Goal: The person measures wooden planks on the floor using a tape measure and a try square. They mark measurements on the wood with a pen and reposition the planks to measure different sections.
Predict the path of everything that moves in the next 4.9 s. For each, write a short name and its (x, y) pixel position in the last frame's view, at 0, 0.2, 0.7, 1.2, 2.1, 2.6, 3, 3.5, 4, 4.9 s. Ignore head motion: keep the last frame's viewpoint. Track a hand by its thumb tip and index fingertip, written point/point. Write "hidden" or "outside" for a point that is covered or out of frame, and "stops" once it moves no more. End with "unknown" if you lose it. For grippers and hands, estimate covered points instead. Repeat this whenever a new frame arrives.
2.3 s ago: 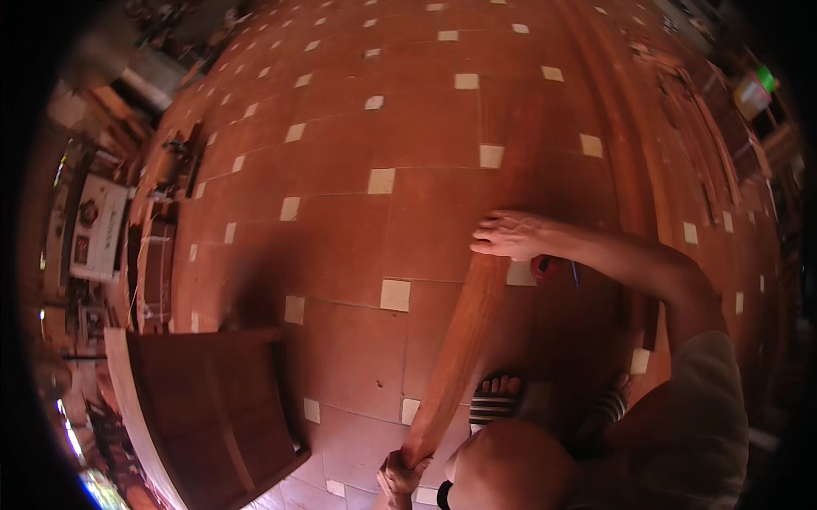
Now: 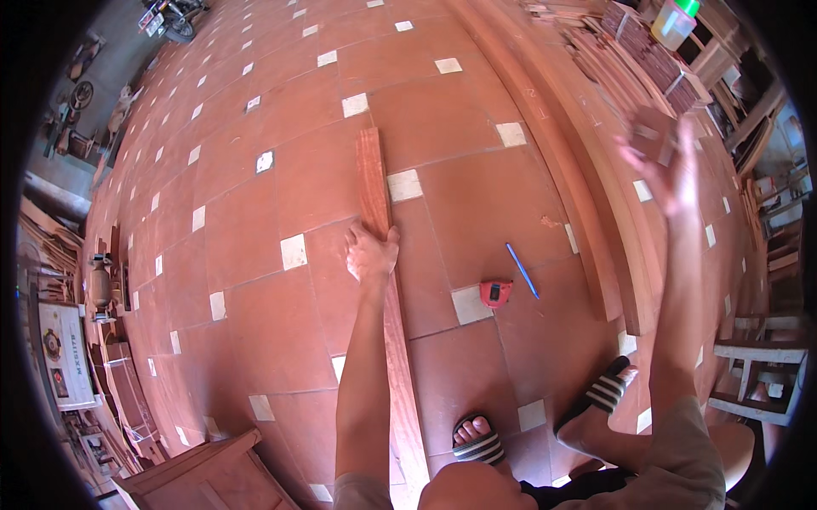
long reddish wooden plank: (392, 325) (385, 307) (388, 265) (382, 254) (384, 263) (385, 330) (398, 334) (376, 283) (377, 244) (378, 255)
wooden marking gauge (try square): (652, 136) (457, 118) (399, 135) (391, 134) (392, 116) (454, 191) (448, 247) (401, 189) (388, 150) (406, 162)
left hand: (394, 232)/(354, 222) (382, 225)/(352, 225) (393, 227)/(369, 229) (390, 232)/(367, 233) (392, 230)/(368, 231) (359, 285)/(337, 284) (437, 471)/(409, 470) (411, 373)/(383, 368) (405, 331)/(380, 332) (409, 324)/(377, 327)
right hand: (696, 138)/(663, 116) (437, 97)/(432, 101) (381, 124)/(380, 125) (364, 144)/(383, 126) (364, 121)/(385, 105) (410, 199)/(429, 171) (413, 254)/(430, 223) (370, 197)/(390, 173) (356, 159)/(375, 138) (366, 170)/(389, 148)

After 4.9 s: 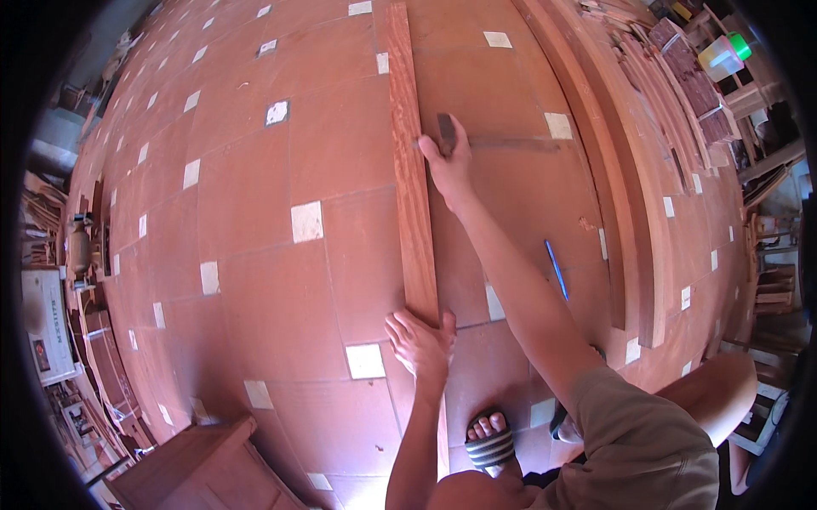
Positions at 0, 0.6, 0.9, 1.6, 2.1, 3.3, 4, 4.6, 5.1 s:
long reddish wooden plank: (416, 236) (411, 260) (418, 221) (423, 212) (424, 232) (415, 210) (405, 206) (424, 259) (423, 257)
wooden marking gauge (try square): (463, 139) (472, 260) (460, 210) (460, 165) (479, 301) (451, 159) (438, 156) (500, 248) (505, 317)
left hand: (443, 316)/(407, 316) (444, 422)/(418, 419) (445, 349)/(418, 344) (449, 339)/(422, 334) (454, 469)/(424, 465) (449, 340)/(417, 335) (447, 350)/(412, 340) (461, 433)/(416, 421) (456, 388)/(424, 380)
right hand: (418, 139)/(444, 119) (431, 271)/(450, 237) (416, 215)/(440, 186) (419, 166)/(442, 142) (437, 302)/(462, 273) (411, 162)/(434, 141) (400, 160)/(422, 137) (457, 257)/(475, 224) (467, 334)/(484, 297)

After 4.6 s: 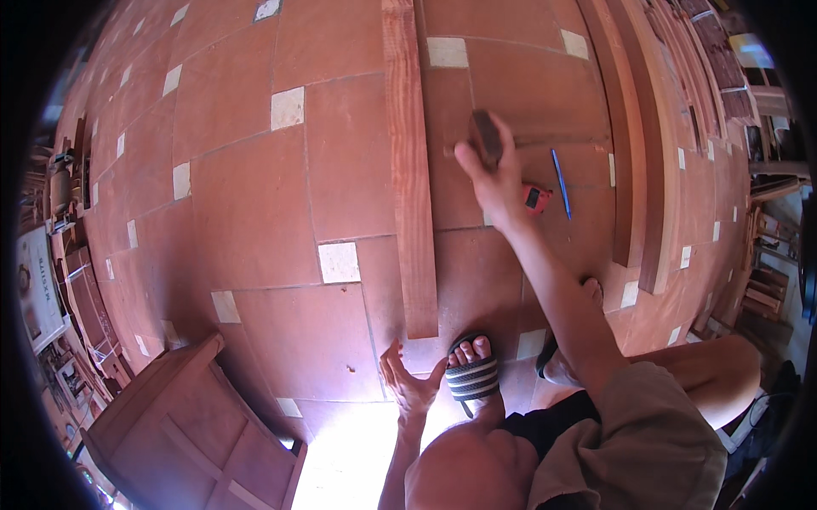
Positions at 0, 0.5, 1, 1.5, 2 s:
long reddish wooden plank: (410, 147) (409, 144) (417, 96) stops
wooden marking gauge (try square): (498, 142) (499, 221) (478, 181) (474, 178) (473, 159)
left hand: (439, 357)/(391, 339) (437, 303)/(402, 292) (443, 230)/(410, 208) stops
right hand: (448, 145)/(471, 115) (453, 234)/(475, 196) (431, 185)/(457, 156) (424, 176)/(454, 145) (424, 166)/(455, 137)

